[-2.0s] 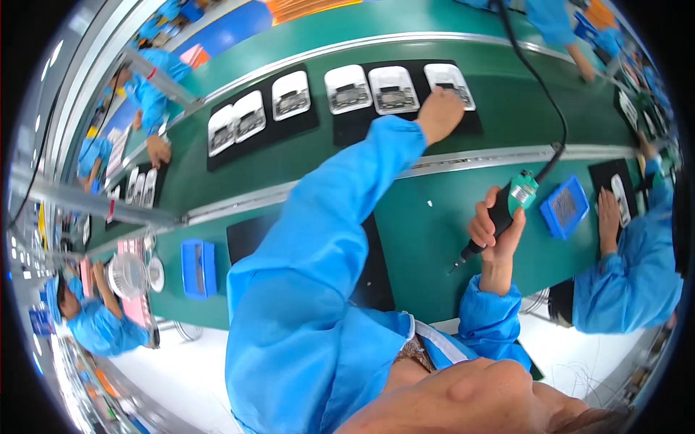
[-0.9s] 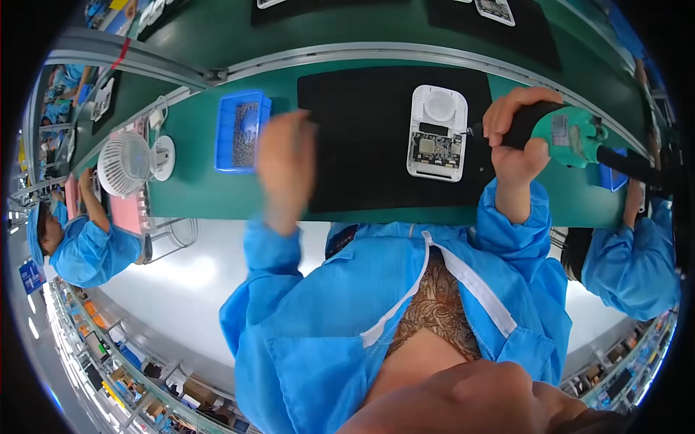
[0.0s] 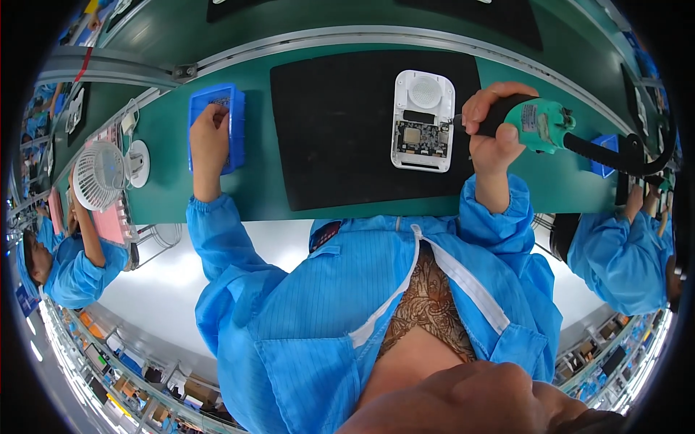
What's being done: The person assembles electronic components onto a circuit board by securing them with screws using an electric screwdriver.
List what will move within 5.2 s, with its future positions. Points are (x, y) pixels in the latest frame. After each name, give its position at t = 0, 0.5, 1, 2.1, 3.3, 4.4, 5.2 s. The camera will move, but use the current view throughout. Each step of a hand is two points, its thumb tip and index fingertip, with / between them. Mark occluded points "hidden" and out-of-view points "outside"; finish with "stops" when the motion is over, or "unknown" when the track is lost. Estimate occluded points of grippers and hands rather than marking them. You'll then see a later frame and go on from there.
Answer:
green and black electric screwdriver: (523, 123) (507, 132) (543, 180) (525, 191) (523, 187) (510, 186) (527, 178)
left hand: (228, 112)/(225, 109) (238, 96)/(233, 100) (429, 151)/(430, 145) (215, 107)/(208, 103) (384, 161)/(388, 153) (418, 162)/(424, 151) (412, 158)/(407, 151)
right hand: (508, 130)/(496, 84) (476, 140)/(477, 96) (541, 239)/(522, 139) (517, 218)/(508, 143) (512, 216)/(504, 141) (490, 222)/(481, 143) (538, 257)/(510, 133)

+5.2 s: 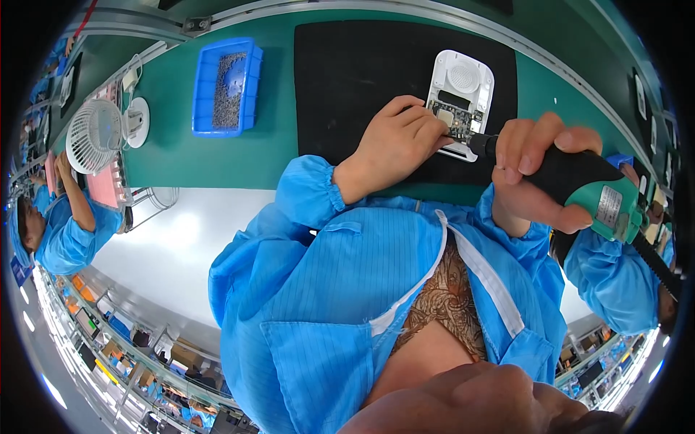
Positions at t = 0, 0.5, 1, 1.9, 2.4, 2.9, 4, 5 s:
green and black electric screwdriver: (576, 187) (553, 168) (536, 111) (517, 110) (576, 175) (549, 175) (495, 147) (588, 201)
white plastic housing with circuit board: (459, 105) (457, 104) (454, 101) (454, 101) (454, 101) (458, 105) (447, 102) outside
left hand: (441, 140)/(439, 132) (428, 128)/(432, 106) (243, 85)/(242, 80) (278, 72)/(281, 61) (436, 139)/(429, 129) (437, 146)/(440, 110) (441, 154)/(440, 94) outside
right hand: (572, 266)/(568, 139) (538, 235)/(528, 106) (532, 134)/(502, 65) (473, 130)/(479, 74) (575, 253)/(554, 130) (534, 242)/(525, 120) (457, 181)/(454, 113) (583, 230)/(573, 156)

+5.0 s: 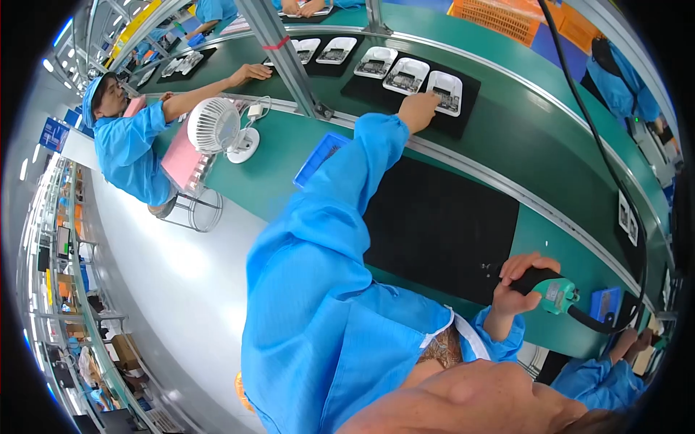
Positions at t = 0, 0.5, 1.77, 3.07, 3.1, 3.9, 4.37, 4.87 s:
green and black electric screwdriver: (545, 288) (525, 259) (590, 346) (569, 238) (567, 235) (557, 236) (556, 238) (562, 239)
white plastic housing with circuit board: (444, 93) (430, 83) stops
left hand: (432, 114)/(438, 100) (331, 173)/(330, 168) (522, 293)/(526, 289) (508, 223)/(511, 213) (507, 225)/(511, 214) (513, 235)/(521, 216) (516, 236)/(524, 221) (522, 238)/(529, 223)
right hand: (539, 304)/(538, 261) (520, 271)/(514, 237) (584, 361)/(590, 319) (582, 231)/(567, 226) (579, 229)/(564, 225) (567, 226)/(551, 227) (566, 226)/(551, 229) (571, 229)/(556, 232)

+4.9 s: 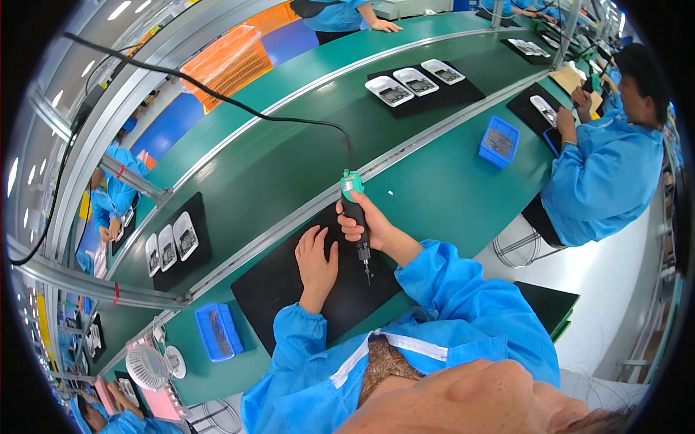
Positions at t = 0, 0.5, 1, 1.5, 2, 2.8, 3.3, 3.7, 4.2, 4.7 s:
green and black electric screwdriver: (354, 208) (367, 203) (376, 197) (374, 201) (360, 202) (363, 202) (363, 201) (363, 201) hidden hidden
left hand: (333, 245)/(325, 231) (346, 235)/(333, 221) (351, 233)/(340, 220) (349, 240)/(341, 225) (338, 240)/(331, 222) stops
right hand: (351, 191)/(341, 212) (366, 177)/(355, 196) (372, 170)/(360, 187) (373, 176)/(359, 193) (361, 184)/(350, 203) (362, 186)/(351, 206) unknown

